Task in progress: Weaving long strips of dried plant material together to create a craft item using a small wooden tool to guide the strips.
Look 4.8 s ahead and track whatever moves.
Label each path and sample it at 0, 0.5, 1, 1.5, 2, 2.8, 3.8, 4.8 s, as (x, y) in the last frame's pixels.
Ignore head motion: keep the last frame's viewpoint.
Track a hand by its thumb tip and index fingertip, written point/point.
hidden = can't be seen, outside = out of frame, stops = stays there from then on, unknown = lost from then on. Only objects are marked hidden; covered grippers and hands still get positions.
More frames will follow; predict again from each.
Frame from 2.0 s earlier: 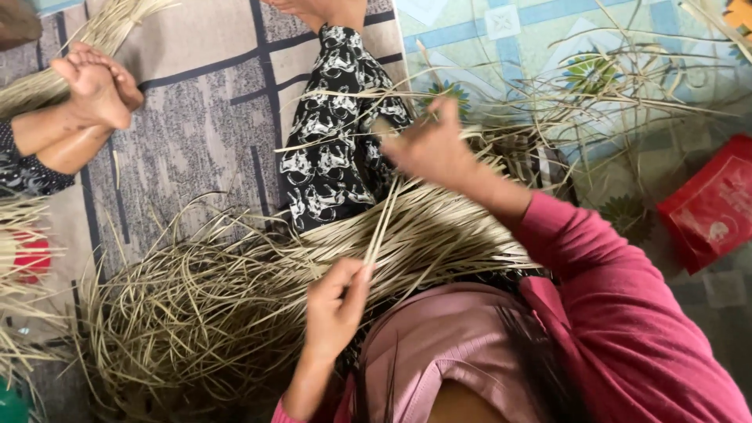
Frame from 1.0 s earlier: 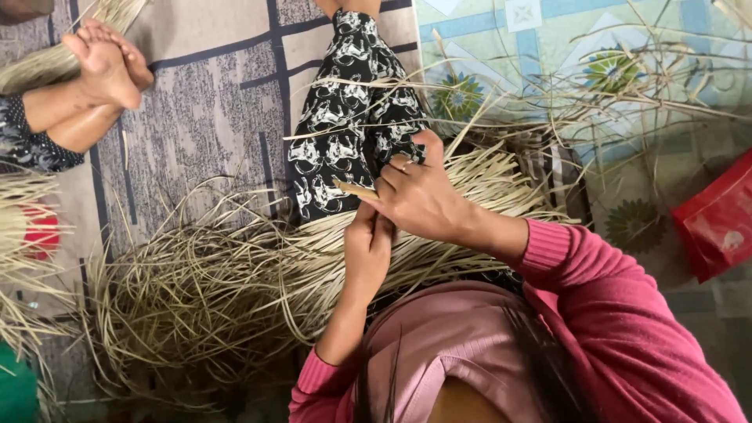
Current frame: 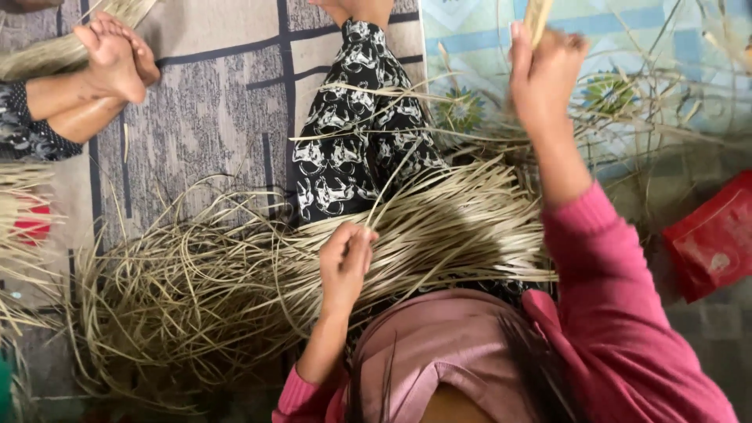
flat wooden tool: (536, 21) (375, 197) (420, 101) (546, 30) (504, 107) (433, 234) (511, 79) (432, 209)
long dried plant strip: (383, 194) (393, 214) (418, 204) (399, 186) (406, 209) (409, 223) (452, 183) (426, 269)
left hand: (371, 234)/(377, 244) (392, 220)/(402, 230) (405, 245)/(415, 249) (385, 222)/(395, 228) (396, 217)/(412, 217) (400, 212)/(404, 225) (417, 225)/(431, 231) (411, 211)/(413, 220)
right hand: (511, 32)/(509, 57) (373, 202)/(394, 195) (414, 98)/(406, 71) (521, 43)/(511, 47) (426, 218)/(403, 197) (391, 229)/(392, 204) (497, 64)/(493, 77) (414, 210)/(418, 195)

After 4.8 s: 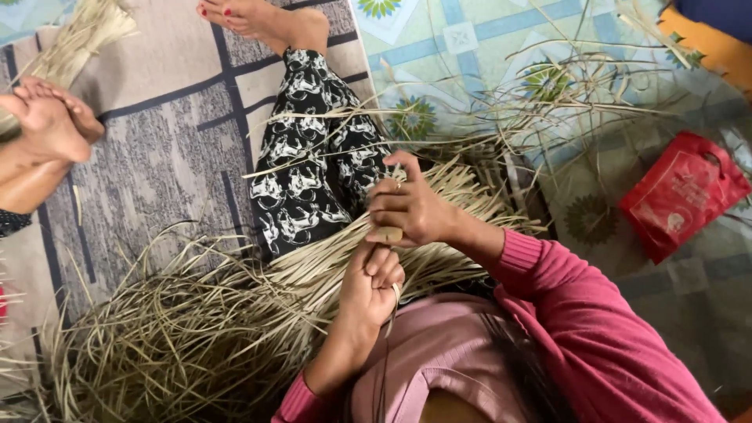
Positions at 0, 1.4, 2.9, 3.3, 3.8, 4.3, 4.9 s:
flat wooden tool: (385, 235) hidden (318, 239) (290, 148) (340, 98) (369, 156) (436, 125)
long dried plant strip: (391, 294) (404, 229) (97, 209) (230, 259) (239, 261) (288, 193) (359, 223)
left hand: (370, 237)/(373, 246) (377, 257)/(391, 258) (114, 240)/(126, 235) (174, 306)/(181, 301) (128, 401)/(136, 413) (97, 336)/(82, 318) (305, 268)/(315, 250)
right hand: (367, 239)/(371, 222) (441, 126)/(455, 154) (285, 198)/(256, 228) (280, 110)/(259, 124) (343, 58)/(327, 71) (368, 130)/(360, 130) (438, 103)/(414, 91)

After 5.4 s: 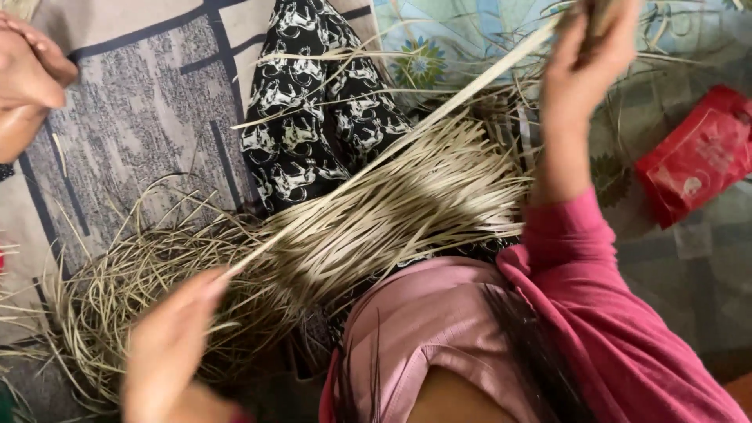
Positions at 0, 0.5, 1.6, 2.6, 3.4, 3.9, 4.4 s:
flat wooden tool: (597, 18) (515, 131) hidden (340, 74) (368, 105) (358, 138) (318, 159)
long dried plant strip: hidden hidden hidden (306, 115) (340, 133) (344, 142) (404, 105)
left hand: (212, 307)/(221, 285) (61, 63)/(57, 48) (411, 163)/(418, 144) (286, 134)/(290, 136) (324, 150)/(337, 142) (343, 159)/(342, 151) (350, 184)/(343, 184)
right hand: (578, 10)/outside (488, 138)/(491, 145) (448, 166)/(450, 158) (335, 93)/(323, 88) (345, 115)/(356, 111) (335, 136)/(346, 123) (321, 172)/(342, 159)

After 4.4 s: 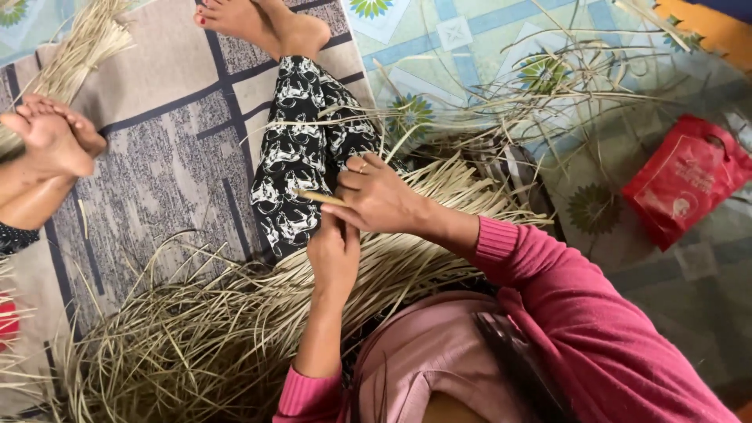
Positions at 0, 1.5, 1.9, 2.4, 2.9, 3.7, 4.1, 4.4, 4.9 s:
flat wooden tool: (323, 199) (358, 157) (356, 168) (400, 85) (379, 152) (323, 184) (355, 176) (467, 63) (347, 169)
long dried plant strip: (397, 147) (385, 199) (387, 210) (381, 176) (375, 194) (446, 137) (454, 134) (421, 188) (371, 211)
left hand: (352, 220)/(346, 220) (381, 219)/(390, 213) (389, 226)/(396, 230) (360, 213)/(363, 212) (348, 205)/(356, 196) (346, 210)/(356, 213) (372, 224)/(377, 223) (371, 283)/(379, 286) (365, 227)/(365, 224)
right hand: (326, 210)/(344, 197) (386, 151)/(359, 138) (355, 168)/(344, 148) (396, 105)/(408, 82) (368, 163)/(386, 178) (334, 199)/(355, 199) (346, 194)/(367, 190) (472, 62)/(487, 26) (360, 177)/(374, 163)

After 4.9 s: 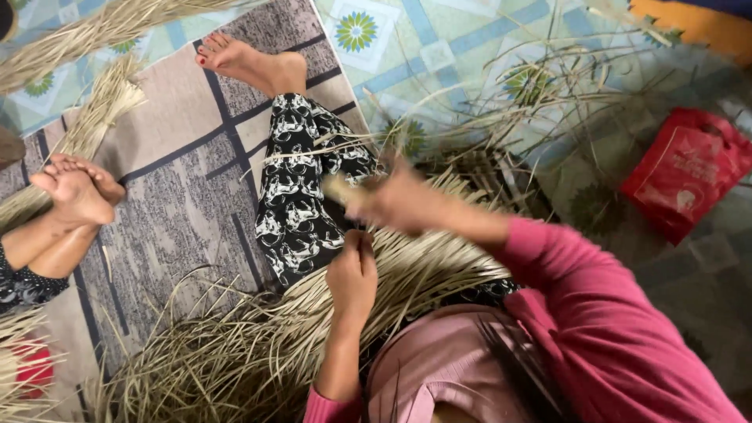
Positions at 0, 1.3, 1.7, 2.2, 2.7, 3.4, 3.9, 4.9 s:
flat wooden tool: (343, 192) (331, 206) (329, 230) (431, 56) (332, 226) (428, 71) (333, 239) (344, 276)
long dried plant strip: (370, 229) (281, 287) (346, 253) (395, 191) (378, 180) (386, 209) (393, 166) (371, 327)
left hand: (367, 245)/(367, 241) (263, 275)/(233, 267) (352, 259)/(351, 256) (349, 285)/(356, 290) (348, 253)/(353, 252) (334, 297)/(340, 300) (351, 264)/(357, 269) (341, 274)/(355, 275)
right hand: (354, 198)/(369, 183) (330, 218)/(352, 223) (330, 244)/(353, 237) (412, 64)/(440, 78) (334, 239)/(354, 235) (423, 87)/(433, 84) (334, 252)/(354, 245) (337, 277)/(347, 258)

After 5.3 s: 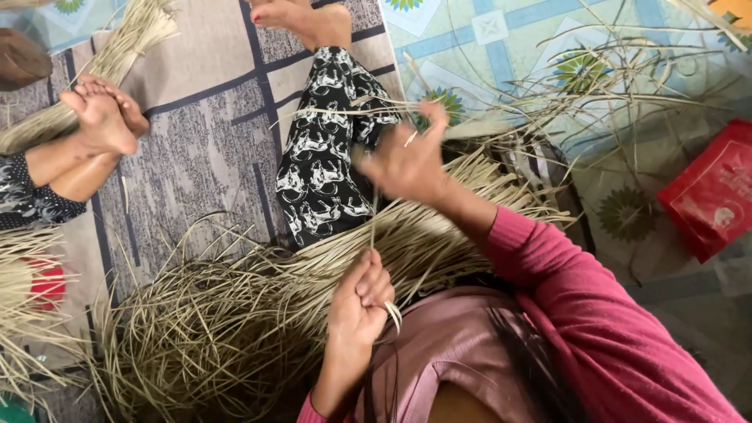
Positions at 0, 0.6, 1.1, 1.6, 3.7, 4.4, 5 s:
flat wooden tool: (367, 162) (375, 191) (340, 208) (359, 172) hidden (340, 223) (381, 125)
long dried plant strip: (375, 223) (374, 239) (368, 249) (275, 241) (368, 227) (287, 299) (390, 210)
left hand: (364, 258)/(372, 259) (366, 264)/(366, 263) (364, 274)/(366, 273) (297, 282)/(258, 268) (367, 248)/(377, 243) (367, 252)/(376, 245) (383, 270)/(391, 265)
right hand: (370, 147)/(374, 158) (390, 184)/(374, 181) (347, 209)/(345, 203) (363, 180)/(347, 148) outside/(487, 10) (346, 235)/(371, 230) (377, 111)/(375, 114)

